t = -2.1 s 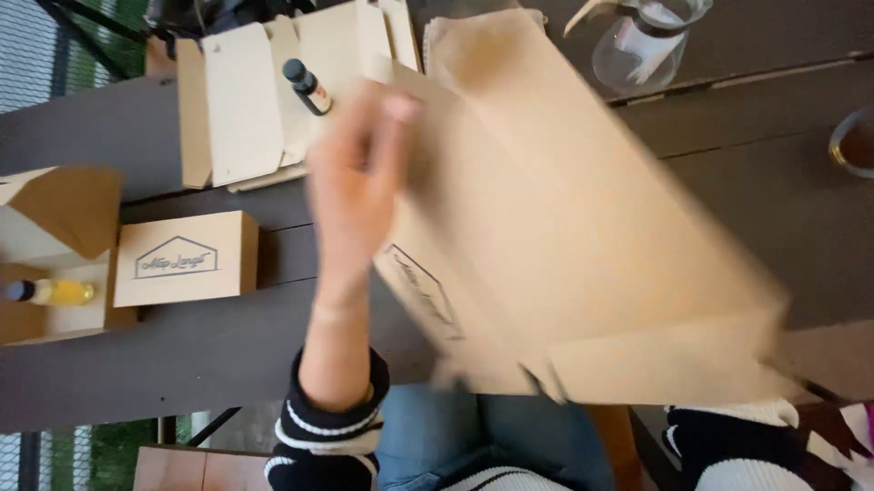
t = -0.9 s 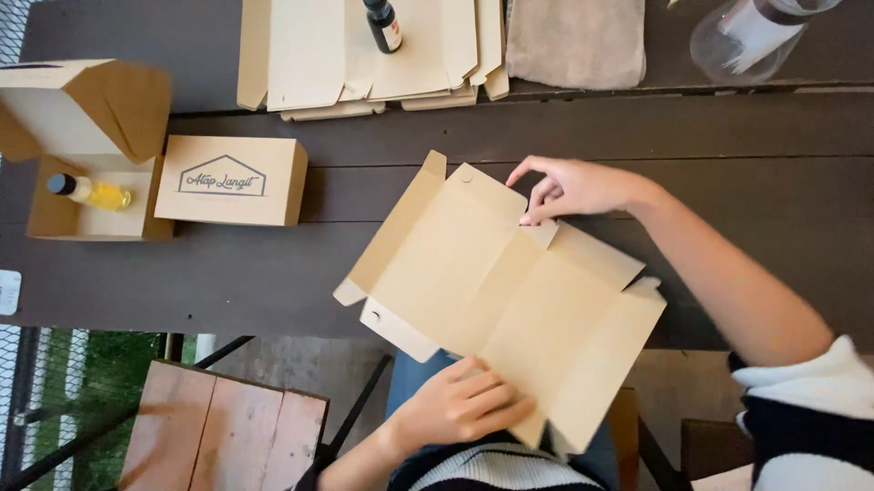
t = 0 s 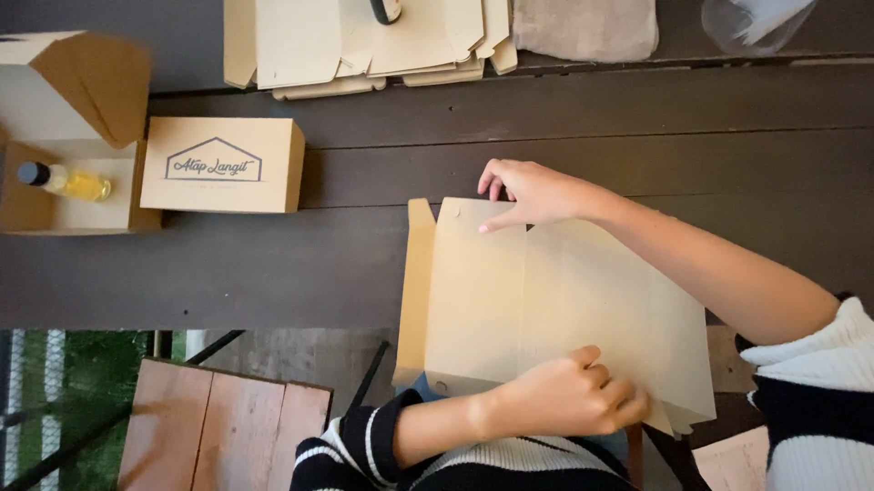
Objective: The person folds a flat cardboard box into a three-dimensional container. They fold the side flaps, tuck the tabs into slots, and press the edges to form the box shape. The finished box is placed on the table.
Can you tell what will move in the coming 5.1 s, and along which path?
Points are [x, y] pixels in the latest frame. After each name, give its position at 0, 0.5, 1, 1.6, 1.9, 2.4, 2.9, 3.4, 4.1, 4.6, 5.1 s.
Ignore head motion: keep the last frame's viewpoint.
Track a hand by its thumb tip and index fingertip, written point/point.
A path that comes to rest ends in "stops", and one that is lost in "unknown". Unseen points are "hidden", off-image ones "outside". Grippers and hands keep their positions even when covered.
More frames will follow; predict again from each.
flat brown cardboard box blank with logo: [549, 303] [503, 203] [484, 158] [477, 173] [520, 233] [492, 263] [502, 250] [502, 230] stops
left hand: [619, 384]/[626, 395] [515, 327]/[503, 345] [439, 266]/[435, 241] [450, 255]/[460, 247] [571, 358]/[588, 327] [468, 316]/[472, 315] [447, 235]/[457, 223] [442, 120]/[447, 120] [458, 146]/[449, 132] [448, 153]/[447, 123] [446, 155]/[434, 129]
right hand: [483, 232]/[485, 195] [532, 78]/[537, 50] [595, 185]/[610, 147] [562, 205]/[590, 164] [580, 203]/[591, 156] [510, 140]/[504, 81] [523, 129]/[526, 119] [551, 113]/[541, 110] [521, 151]/[516, 132] [481, 162]/[468, 134] [473, 169]/[457, 134]

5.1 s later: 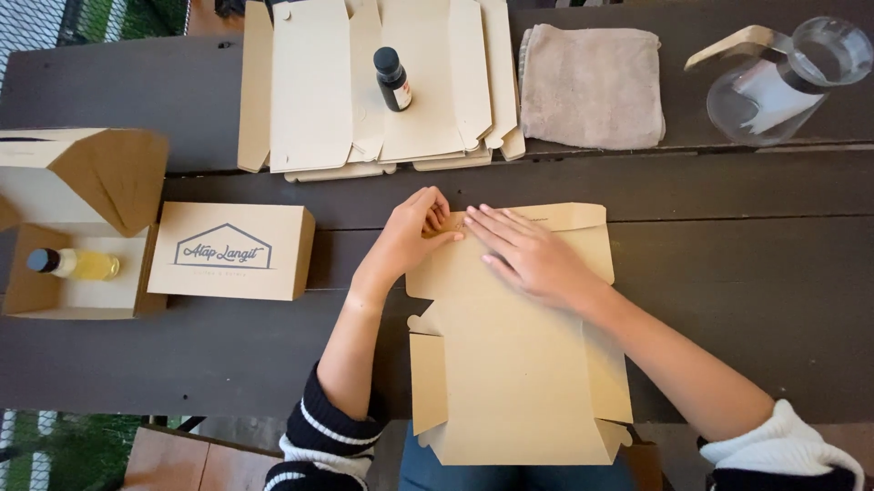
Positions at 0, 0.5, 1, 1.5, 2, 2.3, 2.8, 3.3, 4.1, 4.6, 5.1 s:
flat brown cardboard box blank with logo: [515, 325] [514, 324] [515, 326] [513, 328] [501, 320] [500, 314] [518, 282] [519, 255] [524, 277] [523, 285] [518, 290]
left hand: [456, 241]/[445, 216] [456, 241]/[445, 217] [457, 248]/[451, 215] [449, 212]/[441, 208] [429, 205]/[416, 207] [424, 196]/[412, 197] [439, 212]/[417, 183] [445, 244]/[427, 180] [424, 263]/[426, 225] [384, 212]/[404, 209] [523, 297]/[504, 243]
right hand: [484, 259]/[468, 224] [530, 252]/[515, 220] [574, 234]/[564, 215] [587, 200]/[587, 195] [583, 209]/[585, 195] [570, 233]/[571, 201] [588, 219]/[597, 168] [594, 216]/[608, 185] [589, 245]/[586, 225] [588, 235]/[578, 240] [590, 241]/[576, 245]

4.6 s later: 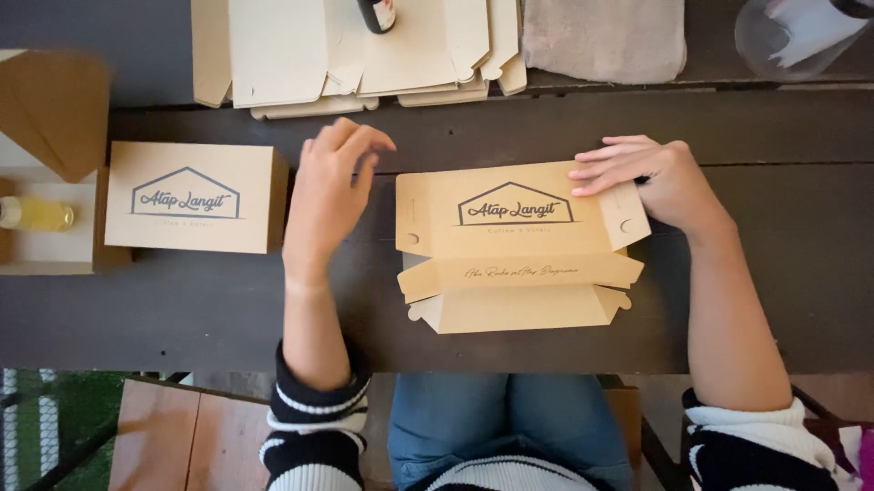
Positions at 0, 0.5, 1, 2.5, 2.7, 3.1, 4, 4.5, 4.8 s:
left hand: [365, 157]/[388, 153] [519, 252]/[500, 192] [515, 255]/[497, 192] [511, 257]/[497, 199] [512, 255]/[500, 195] [511, 254]/[501, 194] [515, 259]/[487, 182] stops
right hand: [593, 184]/[581, 189] [595, 191]/[579, 195] [567, 209]/[535, 195] [499, 222]/[472, 165] [525, 213]/[501, 159] [584, 209]/[569, 165] [567, 213]/[558, 178] [523, 234]/[515, 180] [521, 238]/[515, 183]

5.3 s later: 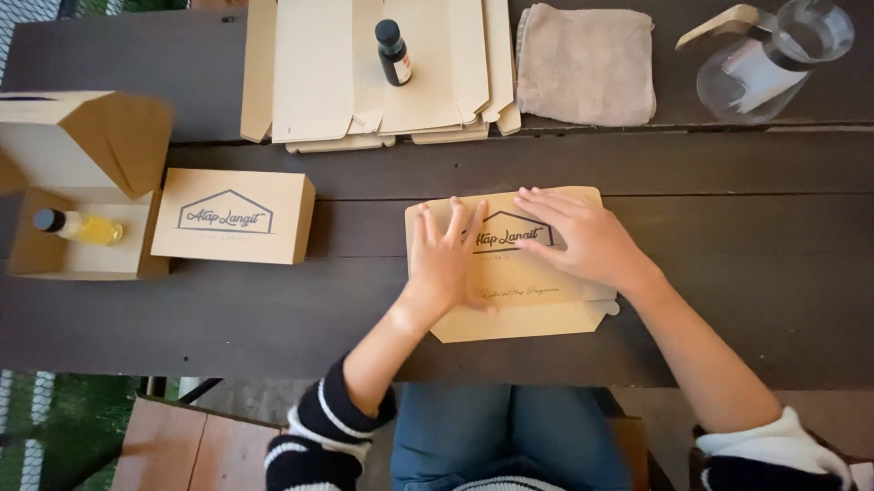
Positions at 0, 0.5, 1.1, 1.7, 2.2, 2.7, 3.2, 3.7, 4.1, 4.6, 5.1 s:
flat brown cardboard box blank with logo: [508, 259] [514, 249] [506, 248] [504, 210] [507, 239] [501, 278] [502, 287] stops
left hand: [487, 318]/[484, 206] [469, 284]/[481, 188] [385, 146]/[431, 156] [423, 178]/[396, 148] [436, 201]/[440, 189] [431, 159]/[429, 136] [500, 225]/[501, 205] [504, 250]/[499, 204] [505, 255]/[491, 205] [505, 259]/[480, 214] [505, 257]/[494, 204]
right hand: [522, 245]/[516, 202] [616, 234]/[584, 174] [592, 188]/[577, 186] [586, 176]/[589, 168] [597, 169]/[608, 154] [586, 179]/[581, 183] [566, 199]/[564, 194] [529, 207]/[523, 192] [490, 203]/[475, 196] [447, 201]/[439, 200] [493, 203]/[485, 202]

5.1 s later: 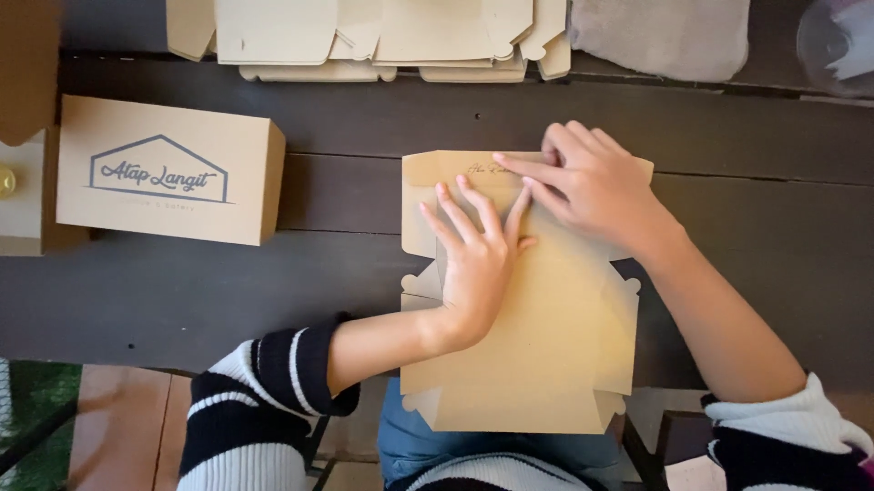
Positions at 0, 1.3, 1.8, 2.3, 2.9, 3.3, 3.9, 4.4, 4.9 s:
flat brown cardboard box blank with logo: [520, 285] [519, 285] [519, 286] [519, 285] [524, 294] [529, 312] [522, 289] [520, 283] [525, 289]
left hand: [530, 244]/[529, 181] [529, 244]/[524, 182] [529, 242]/[509, 197] [513, 225]/[524, 186] [545, 244]/[520, 187] [561, 248]/[528, 201] [525, 198]/[511, 212] [507, 191]/[516, 187] [500, 213]/[502, 183]
right hand: [528, 181]/[516, 177] [541, 168]/[525, 165] [462, 170]/[452, 166] [568, 176]/[574, 180] [417, 357]/[395, 355] [349, 390]/[367, 376] outside [491, 417]/[469, 407] [529, 202]/[496, 175]

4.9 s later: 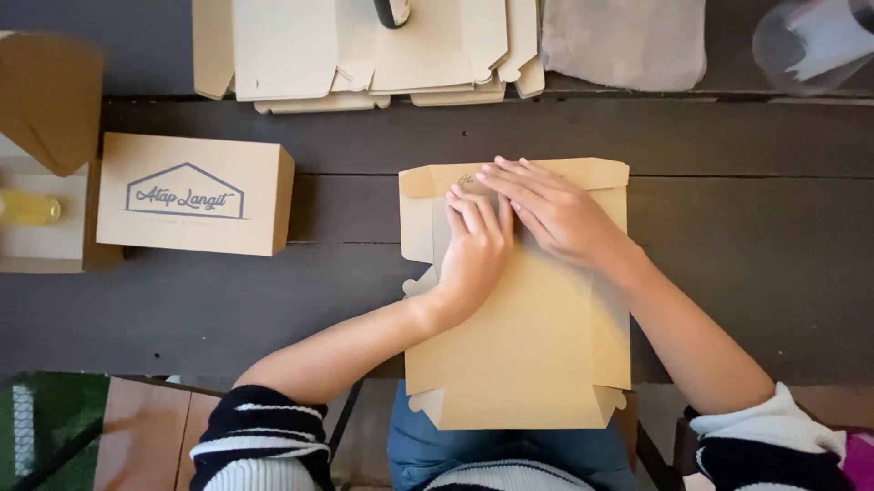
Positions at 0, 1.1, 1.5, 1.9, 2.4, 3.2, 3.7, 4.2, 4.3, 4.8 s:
flat brown cardboard box blank with logo: [516, 286] [515, 281] [516, 288] [506, 286] [520, 260] [540, 200] [543, 166] [549, 216] [547, 215] [532, 238]
left hand: [491, 218]/[492, 191] [496, 179]/[483, 154] [502, 177]/[489, 162] [494, 173]/[481, 173] [459, 132]/[437, 155] [474, 159]/[460, 136] [468, 166]/[406, 180] [441, 139]/[469, 135] [416, 111]/[461, 124] [474, 179]/[474, 139]
right hand: [513, 204]/[481, 181] [564, 177]/[568, 155] [556, 161]/[567, 166] [566, 166]/[583, 175] [579, 181]/[592, 119] [665, 120]/[665, 87] [618, 164]/[622, 141] [629, 165]/[619, 168] [630, 162]/[621, 166] [696, 261]/[625, 180]

